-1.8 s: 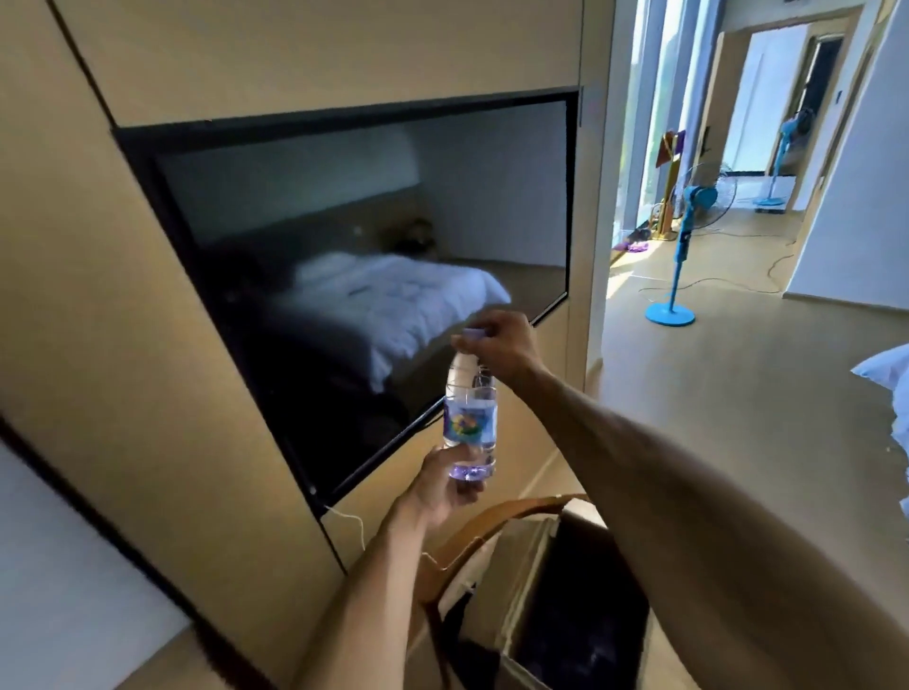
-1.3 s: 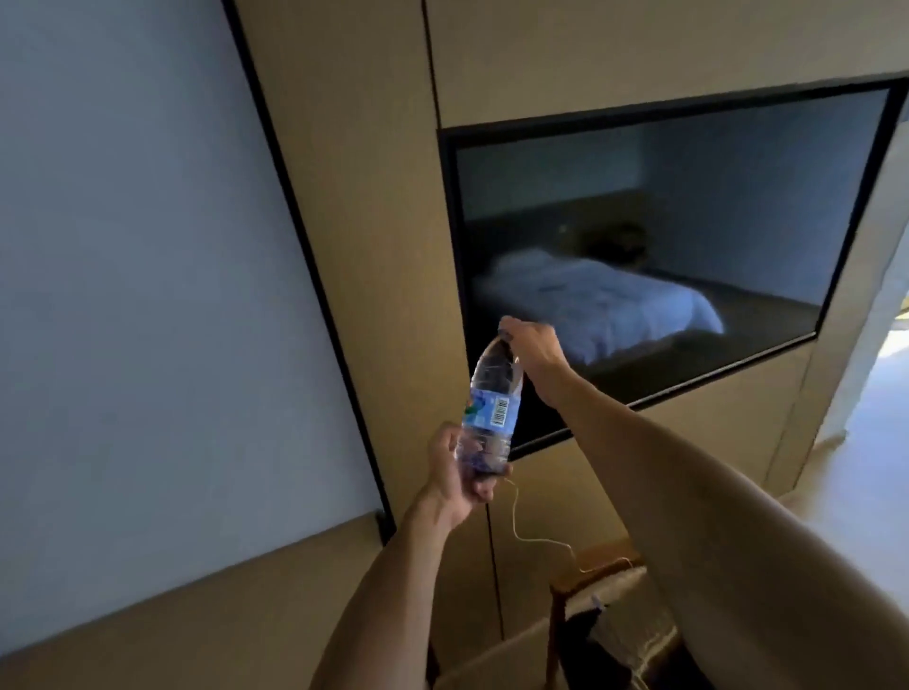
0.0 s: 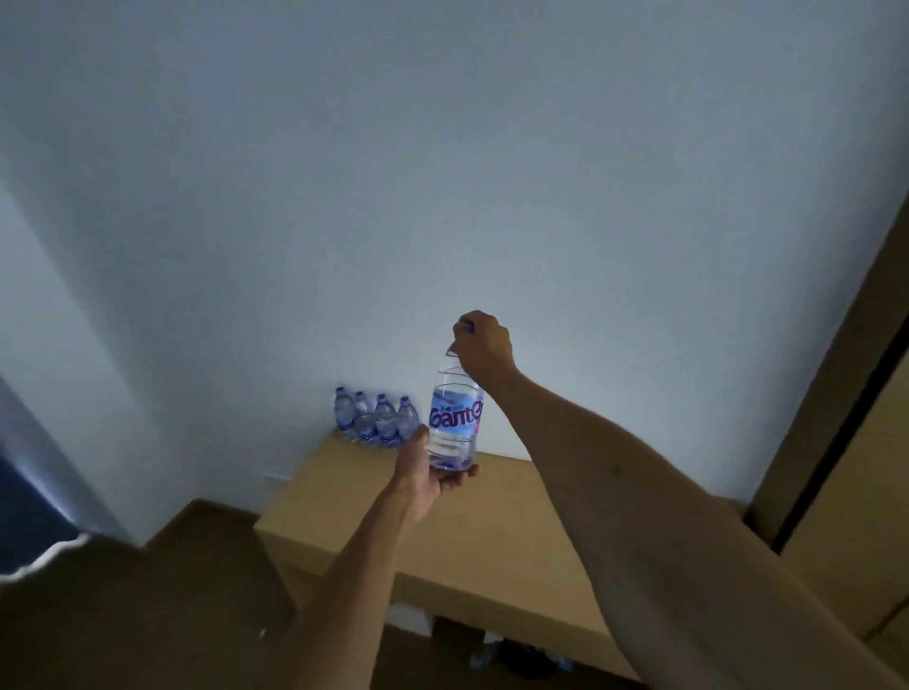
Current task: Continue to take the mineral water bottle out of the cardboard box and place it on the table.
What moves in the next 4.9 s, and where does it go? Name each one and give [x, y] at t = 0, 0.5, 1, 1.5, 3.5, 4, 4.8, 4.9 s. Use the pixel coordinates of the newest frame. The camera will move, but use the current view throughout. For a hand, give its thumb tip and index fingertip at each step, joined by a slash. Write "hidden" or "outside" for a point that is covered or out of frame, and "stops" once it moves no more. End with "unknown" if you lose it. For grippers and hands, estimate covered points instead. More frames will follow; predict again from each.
clear water bottle with blue cap: [456, 405] [371, 382] [381, 398] [369, 404] [328, 416] stops
left hand: [433, 430]/[463, 442] [388, 422]/[387, 422] [399, 428]/[388, 425] [338, 426]/[336, 423] [314, 432]/[318, 430] [318, 431]/[320, 429] stops
right hand: [463, 332]/[454, 335] [349, 326]/[369, 330] [371, 354]/[378, 348] [369, 393]/[372, 377] [332, 399]/[333, 402] [328, 401]/[330, 401] [316, 396]/[330, 395] [324, 386]/[333, 389]

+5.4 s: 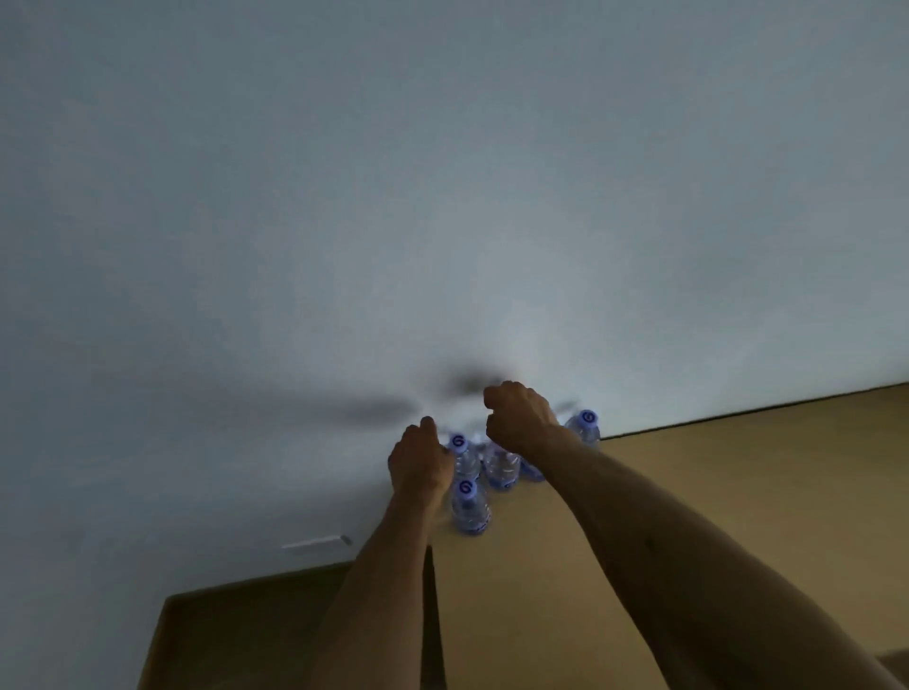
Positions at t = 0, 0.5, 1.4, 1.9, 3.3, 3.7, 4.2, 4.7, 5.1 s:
left hand: [437, 443]/[429, 427] [700, 393]/[668, 361] outside outside outside outside outside outside outside
right hand: [499, 416]/[492, 406] [837, 389]/[827, 369] unknown

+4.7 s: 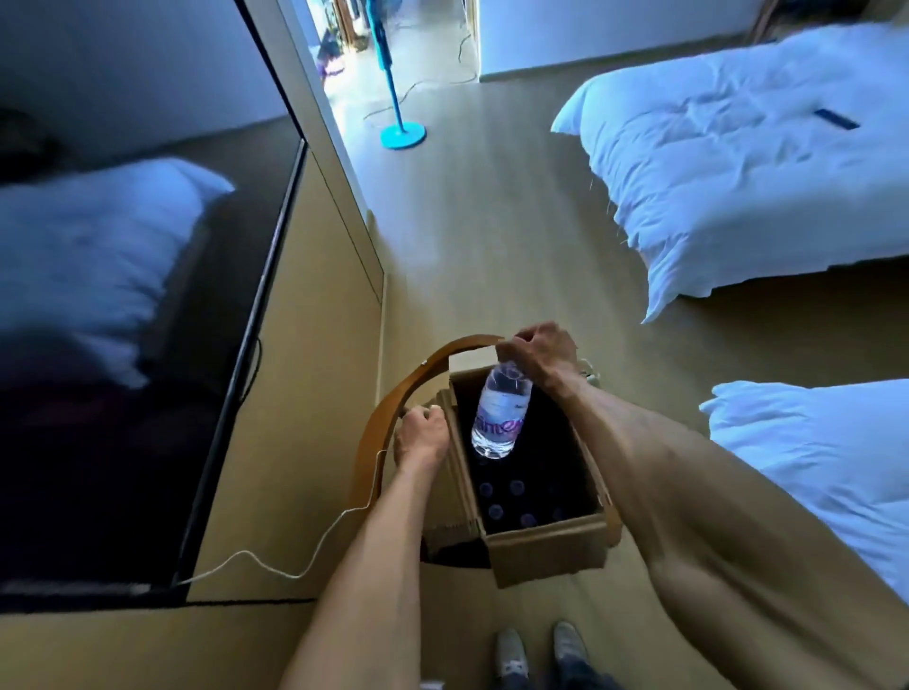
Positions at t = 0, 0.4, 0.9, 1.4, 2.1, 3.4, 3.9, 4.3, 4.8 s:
clear water bottle with blue cap: [500, 408] [413, 379] [321, 640] hidden hidden hidden hidden hidden hidden
left hand: [430, 405]/[436, 420] [382, 407]/[424, 403] outside/[348, 668] unknown
right hand: [499, 349]/[510, 361] [421, 296]/[427, 310] [277, 530]/[335, 542] outside unknown

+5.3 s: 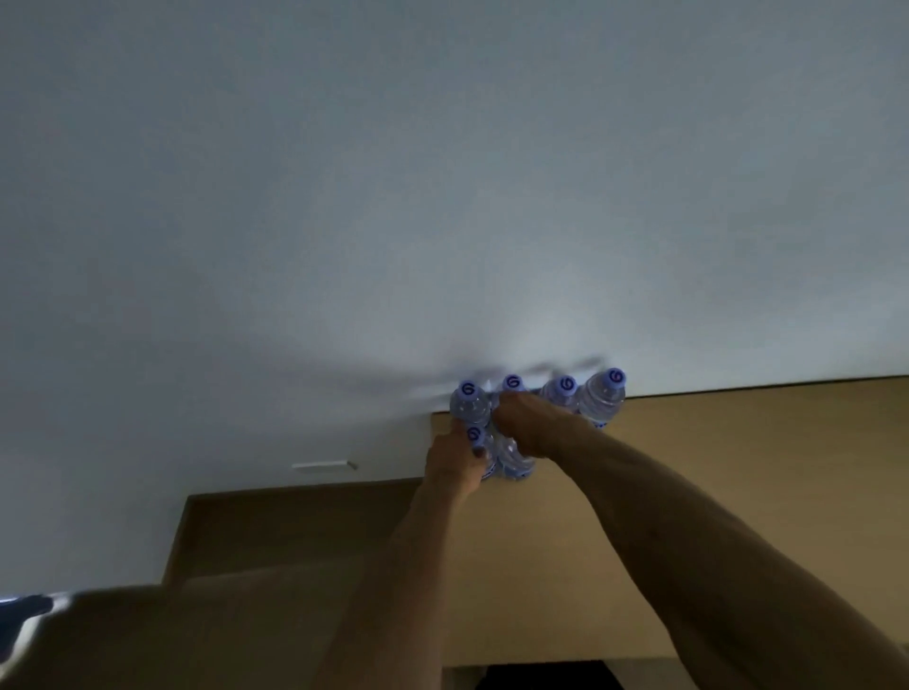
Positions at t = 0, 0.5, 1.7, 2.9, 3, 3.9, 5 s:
left hand: [482, 444]/[460, 426] [483, 454]/[459, 428] [489, 440]/[462, 408] [556, 386]/[552, 376] [550, 388]/[548, 376] [473, 410]/[452, 443] [485, 441]/[460, 433]
right hand: [517, 423]/[503, 419] [522, 452]/[510, 439] [521, 424]/[507, 408] [607, 381]/[600, 371] [607, 384]/[599, 375] [557, 380]/[546, 370] [505, 451]/[502, 430]

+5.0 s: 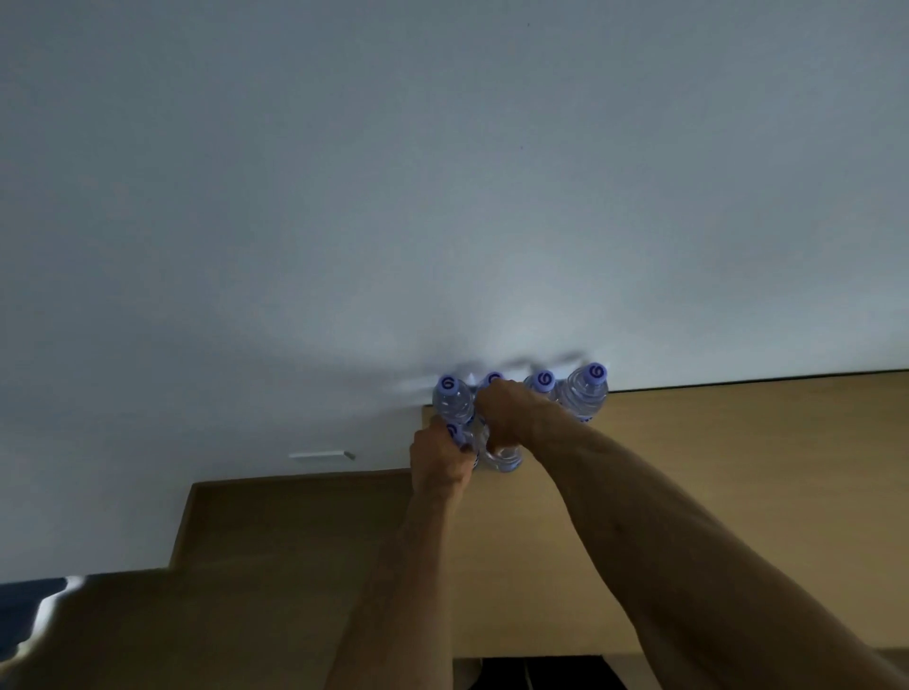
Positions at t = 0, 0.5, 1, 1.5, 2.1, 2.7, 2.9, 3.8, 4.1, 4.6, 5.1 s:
left hand: [474, 437]/[449, 429] [458, 409]/[443, 393] [492, 387]/[458, 365] outside/[870, 399] outside outside outside outside outside outside outside
right hand: [493, 447]/[490, 426] [484, 399]/[487, 387] [591, 388]/[591, 360] outside unknown

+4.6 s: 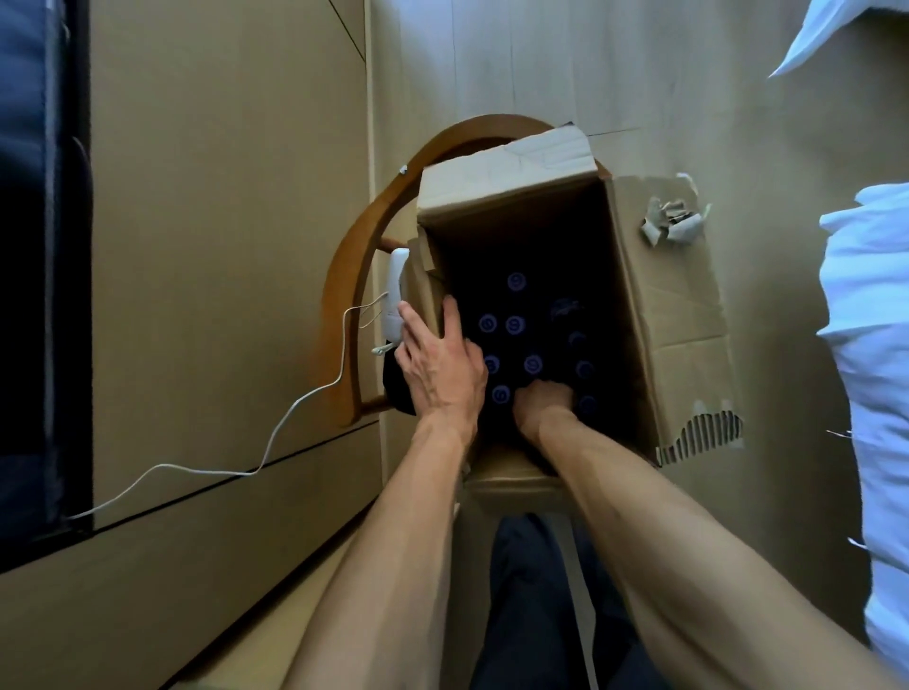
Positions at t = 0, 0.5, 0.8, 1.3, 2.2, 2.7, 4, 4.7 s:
clear water bottle with blue cap: hidden [549, 390] [392, 357] outside hidden hidden outside outside
left hand: [464, 342]/[443, 299] [434, 351]/[425, 319] [331, 307]/[365, 329] outside/[14, 656] unknown
right hand: [528, 407]/[531, 404] [525, 334]/[533, 321] [314, 210]/[397, 203] unknown

